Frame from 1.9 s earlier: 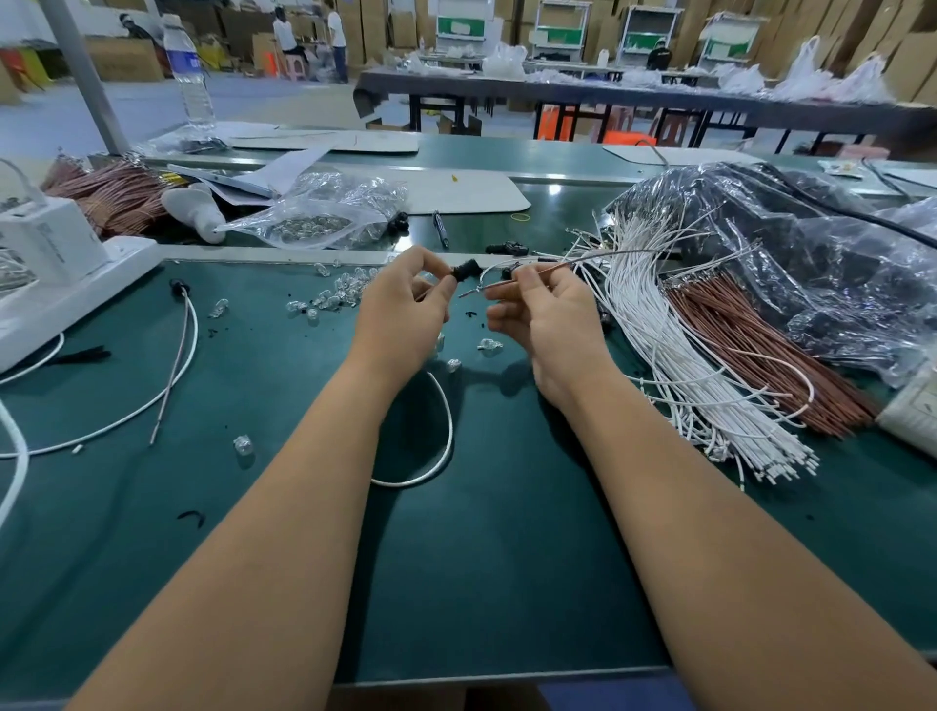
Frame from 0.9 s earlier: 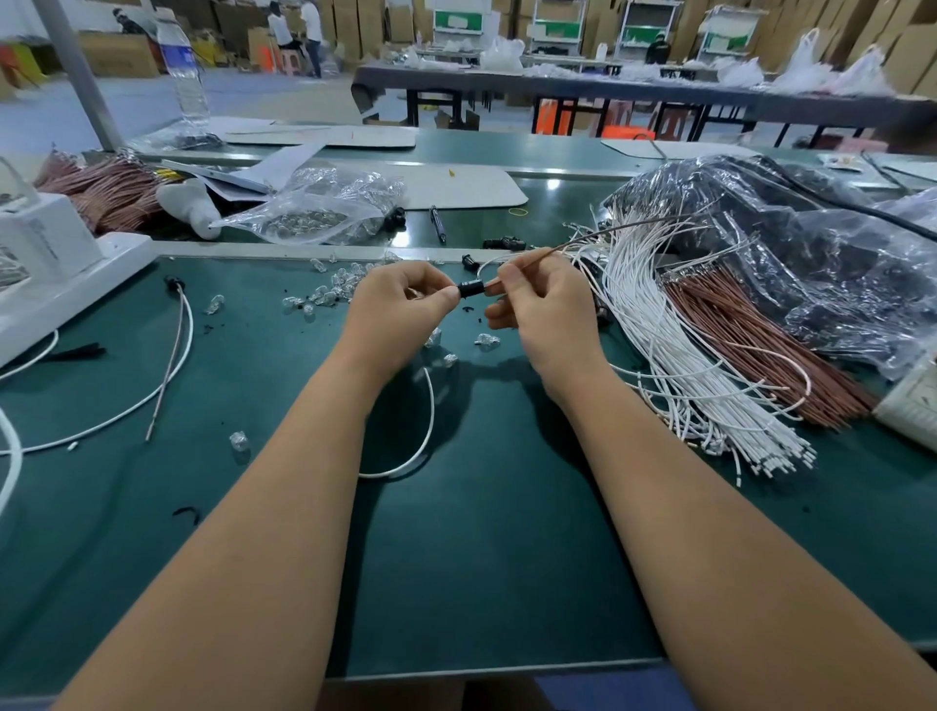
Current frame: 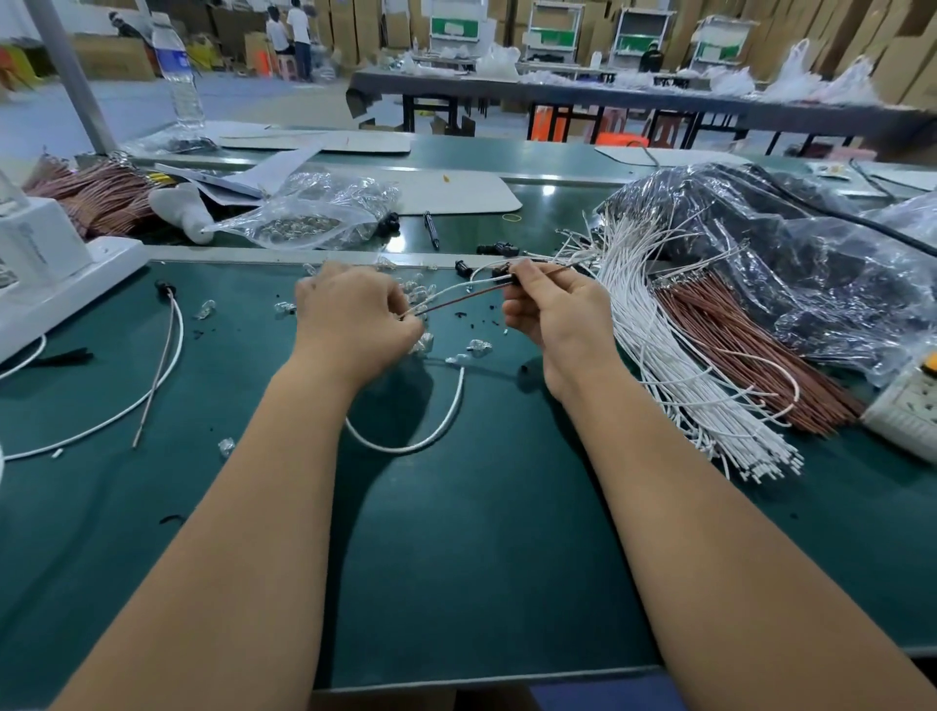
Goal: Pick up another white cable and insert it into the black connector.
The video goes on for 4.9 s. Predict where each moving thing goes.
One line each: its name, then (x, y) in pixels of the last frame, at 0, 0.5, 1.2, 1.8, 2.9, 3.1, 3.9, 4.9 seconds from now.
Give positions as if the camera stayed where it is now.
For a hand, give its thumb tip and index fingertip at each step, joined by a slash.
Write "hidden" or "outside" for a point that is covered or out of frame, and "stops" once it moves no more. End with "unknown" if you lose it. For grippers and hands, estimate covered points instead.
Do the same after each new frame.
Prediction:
black connector with white cable: (512, 277) (475, 292) (466, 285) (464, 286) (471, 289) (471, 290) (463, 291) (443, 292)
brown wire: (476, 293) (455, 299) (398, 308) (385, 316) (378, 336) (378, 336) (357, 348) (325, 372)
small clear bulb: (477, 347) (477, 347) (477, 347) (477, 347) (477, 347) (477, 347) (477, 347) (481, 312)
left hand: (409, 310)/(410, 315) (444, 300)/(447, 302) (450, 291)/(451, 295) (447, 292)/(446, 299) (453, 294)/(456, 315) (454, 295)/(454, 317) (453, 294)/(454, 314) (428, 304)/(438, 318)
right hand: (515, 266)/(509, 278) (471, 286)/(470, 287) (506, 264)/(501, 286) (505, 269)/(489, 284) (492, 281)/(489, 286) (492, 280)/(489, 286) (471, 291)/(468, 295) (478, 316)/(477, 322)

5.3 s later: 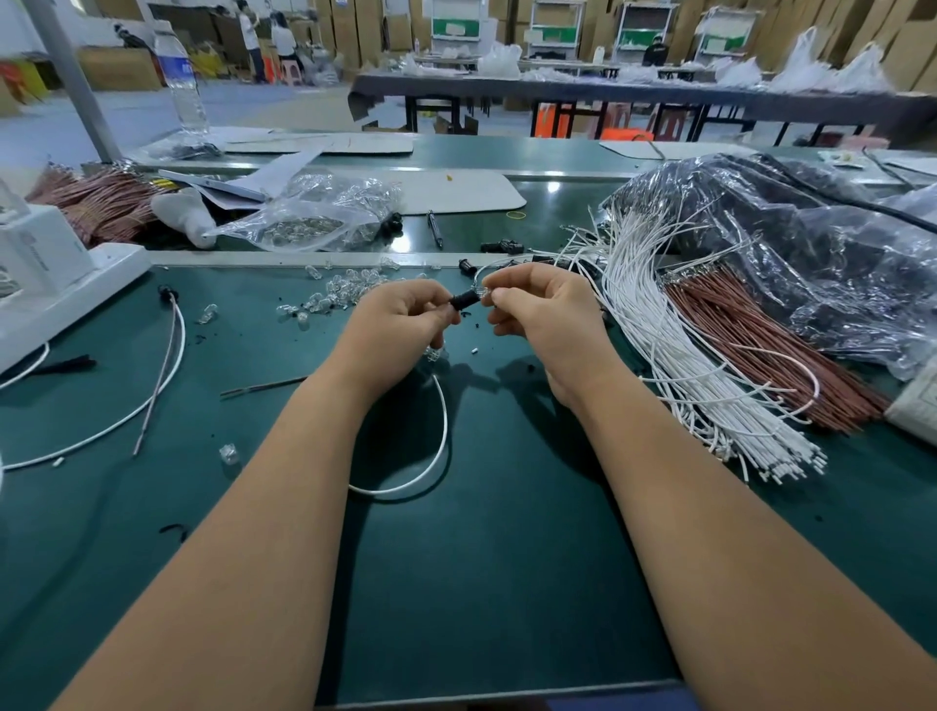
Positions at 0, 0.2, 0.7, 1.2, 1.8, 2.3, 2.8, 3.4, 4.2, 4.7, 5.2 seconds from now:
black connector with white cable: (464, 299) (465, 301) (470, 299) (475, 306) (475, 314) (477, 316) (477, 312) (479, 307) (470, 298) (478, 214) (184, 294)
brown wire: (344, 364) (343, 363) (346, 362) (352, 362) (350, 364) (351, 363) (355, 361) (357, 362) (357, 366) (349, 201) (39, 301)
small clear bulb: (486, 296) (486, 295) (485, 291) (491, 298) (488, 308) (490, 310) hidden hidden hidden (492, 221) (200, 297)
left hand: (449, 308)/(460, 323) (449, 310)/(459, 326) (458, 304)/(462, 325) (463, 305)/(470, 328) (462, 313)/(467, 335) (464, 314)/(473, 334) (465, 311)/(472, 333) (466, 306)/(478, 326) (462, 294)/(478, 318) (341, 208)/(366, 232) (51, 308)/(66, 283)
right hand: (498, 298)/(484, 288) (499, 298)/(485, 288) (487, 289)/(483, 283) (494, 297)/(489, 294) (489, 297)/(492, 314) (488, 295)/(490, 313) (489, 292)/(489, 309) (487, 287)/(487, 305) (479, 292)/(488, 287) (470, 274)/(504, 216) (374, 375)/(347, 336)

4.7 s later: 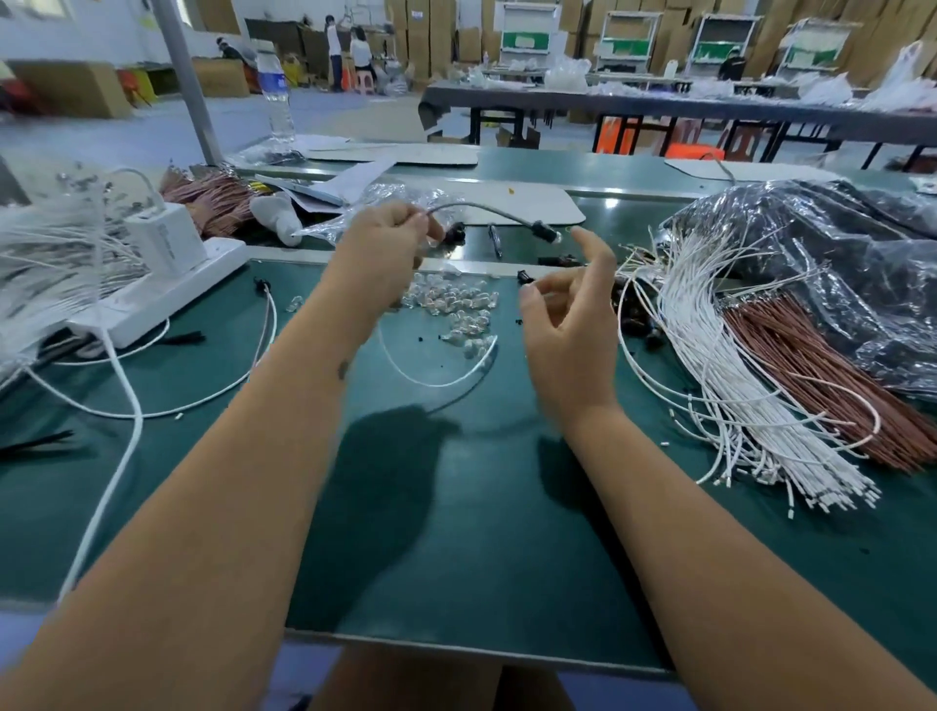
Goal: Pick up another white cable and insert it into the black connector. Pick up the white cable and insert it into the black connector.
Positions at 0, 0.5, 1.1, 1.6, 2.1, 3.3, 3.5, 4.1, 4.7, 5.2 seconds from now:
black connector with white cable: (543, 232) (280, 287) (300, 275) (305, 285) stops
brown wire: (427, 214) (165, 284) (200, 324) (209, 308) stops
small clear bulb: (556, 239) (293, 290) (312, 270) (318, 284) stops
black connector: hidden hidden hidden hidden hidden (574, 273) (520, 273) (517, 329) (512, 312) (507, 297)
white cable: hidden hidden hidden hidden hidden (619, 297) (584, 310) (573, 355) (573, 362) (545, 372)
left hand: (422, 221)/(442, 243) (180, 290)/(190, 271) (261, 290)/(259, 325) (450, 250)/(476, 261) (564, 323)/(592, 278) (573, 263)/(572, 261) (511, 248)/(522, 265) (516, 296)/(521, 308) (519, 306)/(521, 316) (515, 306)/(515, 292)
right hand: (531, 286)/(568, 235) (436, 371)/(414, 333) (458, 355)/(443, 347) (593, 317)/(587, 301) (659, 305)/(665, 280) (611, 289)/(607, 281) (576, 296)/(571, 292) (535, 331)/(526, 337) (663, 317)/(668, 281) (578, 287)/(563, 279)

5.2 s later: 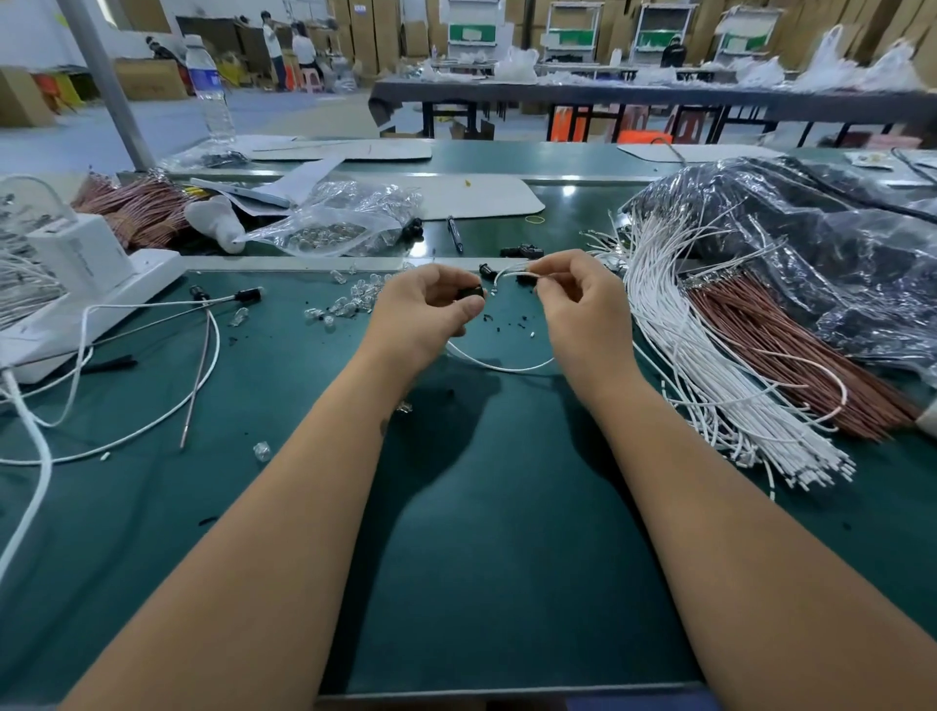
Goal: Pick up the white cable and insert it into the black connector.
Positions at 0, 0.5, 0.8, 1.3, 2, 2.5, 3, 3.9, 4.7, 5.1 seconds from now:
black connector: (470, 293) (481, 290) (481, 293) (479, 290) (474, 290) (479, 293) (467, 288) (475, 302) (479, 310) (480, 309)
white cable: (515, 369) (513, 372) (514, 376) (511, 385) (510, 394) (509, 398) (491, 417) stops
left hand: (479, 303)/(478, 287) (486, 305)/(485, 280) (486, 308)/(486, 284) (486, 310)/(484, 280) (484, 308)/(485, 282) (480, 302)/(484, 282) (473, 302)/(467, 270) (480, 314)/(473, 294) (482, 323)/(479, 301) (485, 323)/(483, 299)
right hand: (542, 277)/(527, 270) (522, 278)/(520, 275) (515, 285)/(515, 282) (514, 289)/(510, 289) (507, 294)/(500, 298) (520, 284)/(516, 293) (496, 300)/(498, 298) (498, 307)/(491, 314) (502, 313)/(490, 314) (508, 318)/(511, 288)

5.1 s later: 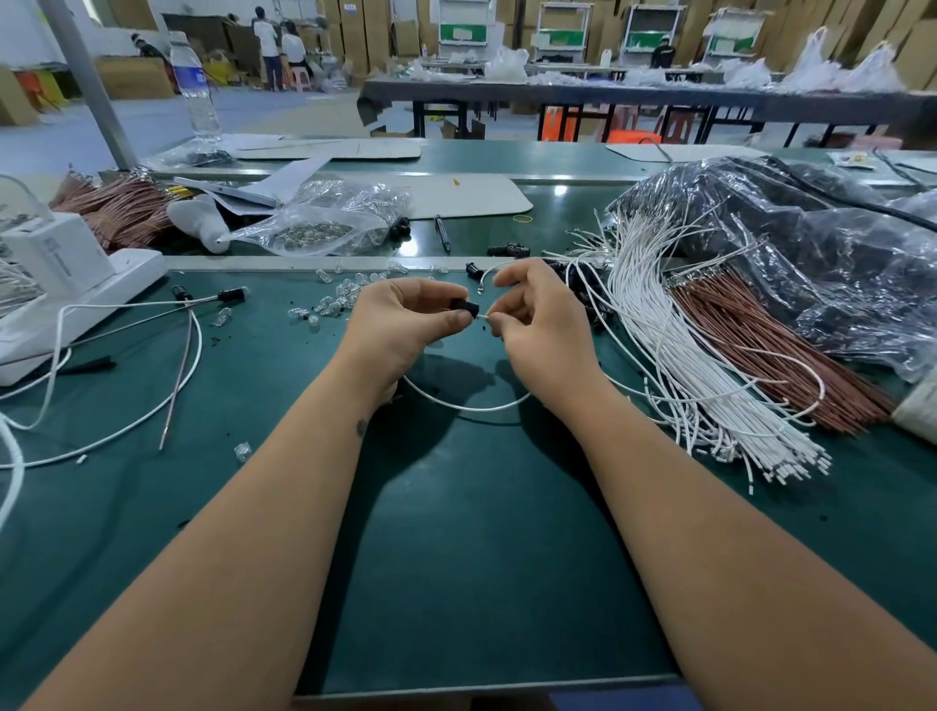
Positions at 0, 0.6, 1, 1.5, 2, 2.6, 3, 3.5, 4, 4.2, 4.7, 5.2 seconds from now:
black connector: (464, 308) (468, 313) (444, 285) (460, 290) (465, 290) (475, 301) (466, 302) (467, 303) (471, 304) (472, 306) (467, 313) (468, 319)
left hand: (469, 322)/(467, 298) (473, 328)/(471, 304) (456, 301)/(456, 268) (468, 302)/(457, 225) (462, 292)/(460, 280) (472, 311)/(469, 298) (470, 317)/(464, 292) (472, 318)/(468, 295) (474, 320)/(472, 295) (476, 323)/(474, 299) (468, 325)/(469, 301) (471, 335)/(472, 312)
right hand: (493, 316)/(495, 286) (495, 317)/(509, 297) (526, 295)/(513, 280) (503, 303)/(496, 292) (503, 291)/(497, 293) (498, 293)/(491, 294) (496, 312)/(480, 297) (495, 317)/(488, 307) (491, 297)/(486, 311) (493, 299)/(489, 322) (488, 311)/(478, 320) (489, 316)/(480, 322)

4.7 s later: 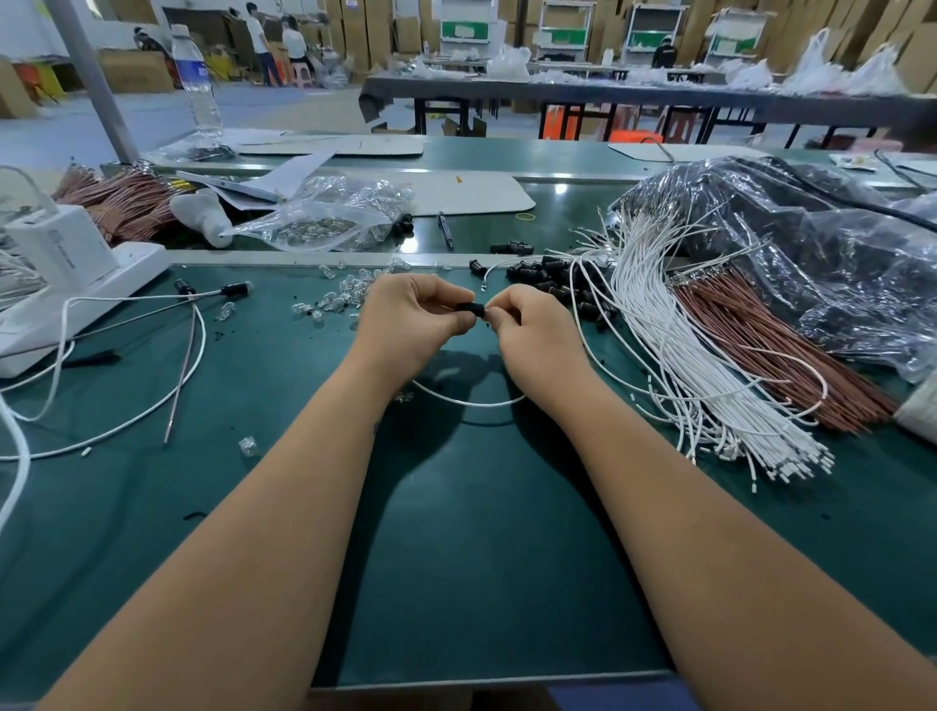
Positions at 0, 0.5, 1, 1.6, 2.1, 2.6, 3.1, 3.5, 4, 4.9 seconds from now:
black connector: (471, 309) (473, 315) (472, 322) (474, 321) (474, 308) (488, 297) (566, 265) (505, 280) (510, 296) (473, 300)
white cable: (480, 406) (482, 413) (482, 414) (482, 413) (471, 408) (471, 401) (485, 244) (383, 301) (357, 296) (272, 362)
left hand: (472, 322)/(473, 298) (475, 331)/(477, 308) (476, 338)/(480, 316) (476, 336)/(481, 315) (471, 323)/(475, 299) (464, 295)/(484, 277) (335, 258)/(353, 244) (466, 289)/(470, 253) (351, 292)/(354, 286) (459, 301)/(464, 299)
right hand: (492, 308)/(483, 317) (493, 313)/(485, 319) (493, 317)/(485, 321) (494, 320)/(504, 288) (491, 319)/(492, 305) (478, 303)/(476, 301) (561, 262)/(561, 265) (499, 284)/(499, 278) (510, 296)/(512, 311) (498, 298)/(500, 300)

